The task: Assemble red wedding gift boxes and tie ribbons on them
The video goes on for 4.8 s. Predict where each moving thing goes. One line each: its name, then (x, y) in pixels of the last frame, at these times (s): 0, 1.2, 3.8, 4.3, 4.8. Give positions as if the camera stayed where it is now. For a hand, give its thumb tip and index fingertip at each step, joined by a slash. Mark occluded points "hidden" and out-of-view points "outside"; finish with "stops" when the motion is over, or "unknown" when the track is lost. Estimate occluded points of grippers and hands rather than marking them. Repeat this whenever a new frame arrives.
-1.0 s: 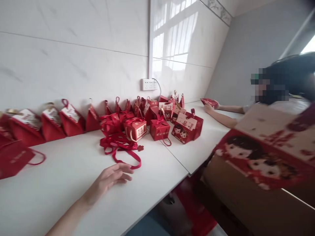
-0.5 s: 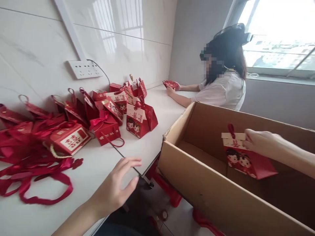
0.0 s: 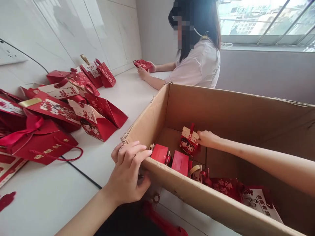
red gift box with cartoon couple and cream flap: (190, 141) (154, 102) (79, 138) stops
left hand: (143, 169)/(151, 153) (157, 127)/(155, 118) outside unknown
right hand: (198, 141)/(198, 138) (194, 125)/(204, 78) unknown

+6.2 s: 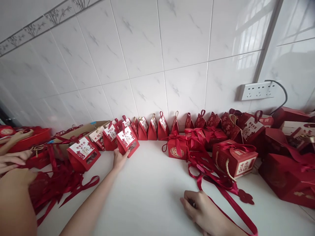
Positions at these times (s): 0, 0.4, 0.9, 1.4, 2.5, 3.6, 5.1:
red gift box with white flap and window: (128, 141) (186, 209) (227, 235) (224, 234) outside outside (220, 181)
left hand: (128, 150)/(121, 148) (174, 219)/(169, 186) (211, 178)/(196, 164) (207, 188)/(211, 172) (211, 189)/(210, 172) (209, 189)/(200, 171) (214, 198)/(188, 164)
right hand: (180, 199)/(189, 212) (212, 186)/(209, 173) (222, 181)/(218, 181) (212, 190)/(218, 185) (217, 187)/(219, 189) (222, 190)/(216, 187) (231, 173)/(224, 163)

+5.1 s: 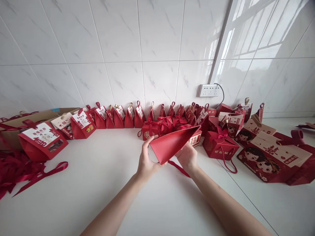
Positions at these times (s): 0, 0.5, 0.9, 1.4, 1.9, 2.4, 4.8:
red gift box with white flap and window: (171, 144) (165, 149) (168, 146) (170, 143) (159, 144) (159, 150) (164, 142)
left hand: (169, 159)/(153, 137) (147, 137)/(153, 144) (152, 143)/(156, 145) (175, 167)/(150, 131) (132, 140)/(133, 137) (129, 140)/(126, 135) unknown
right hand: (181, 142)/(178, 137) (180, 139)/(171, 145) (178, 140)/(173, 144) (180, 139)/(175, 142) (168, 152)/(168, 148) (167, 151)/(171, 150) (182, 137)/(178, 141)

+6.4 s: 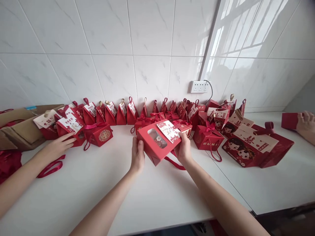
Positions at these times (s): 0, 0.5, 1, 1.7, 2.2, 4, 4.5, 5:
red gift box with white flap and window: (159, 140) outside hidden outside hidden hidden hidden hidden
larger red hexagonal box with bow and gold emblem: (99, 134) (99, 134) (99, 134) (99, 134) (99, 134) (99, 134) (99, 134) (114, 141)
left hand: (142, 140)/(144, 141) (163, 161)/(168, 159) (262, 224)/outside outside outside outside (197, 152)/(192, 133) (111, 150)/(99, 141)

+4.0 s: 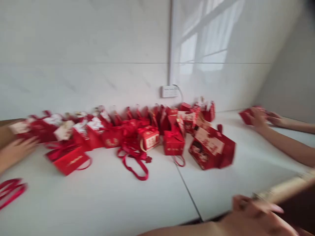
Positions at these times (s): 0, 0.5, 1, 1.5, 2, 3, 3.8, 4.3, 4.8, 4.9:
larger red hexagonal box with bow and gold emblem: (68, 158) (68, 158) (73, 159) (125, 164) (177, 129) (171, 131) stops
red floral gift box with gold characters: hidden outside outside outside outside outside (52, 151) (87, 159) (103, 169) (103, 168)
left hand: outside (150, 165)/(146, 144) (66, 171)/(54, 161) (107, 198)/(109, 165) (107, 186)/(115, 177) (84, 166)/(80, 154) unknown

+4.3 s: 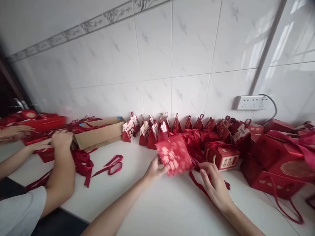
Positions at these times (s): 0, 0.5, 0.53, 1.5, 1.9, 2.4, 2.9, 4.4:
red floral gift box with gold characters: (174, 155) (201, 172) (202, 171) (195, 187) (192, 186) (191, 188) (221, 169) (218, 229)
red satin ribbon: (199, 184) (199, 184) (199, 184) (199, 184) (199, 184) (199, 184) (164, 197) (201, 155)
left hand: (166, 163)/(162, 155) (196, 184)/(191, 166) (198, 186)/(192, 168) (187, 171)/(194, 173) (186, 169)/(190, 172) (184, 168)/(191, 169) (181, 187)/(177, 188) (196, 148)/(197, 146)
right hand: (201, 170)/(198, 170) (195, 162)/(204, 146) (192, 164)/(205, 145) (201, 177)/(201, 169) (199, 178)/(195, 174) (202, 178)/(195, 174) (244, 158)/(246, 156) (212, 233)/(192, 208)

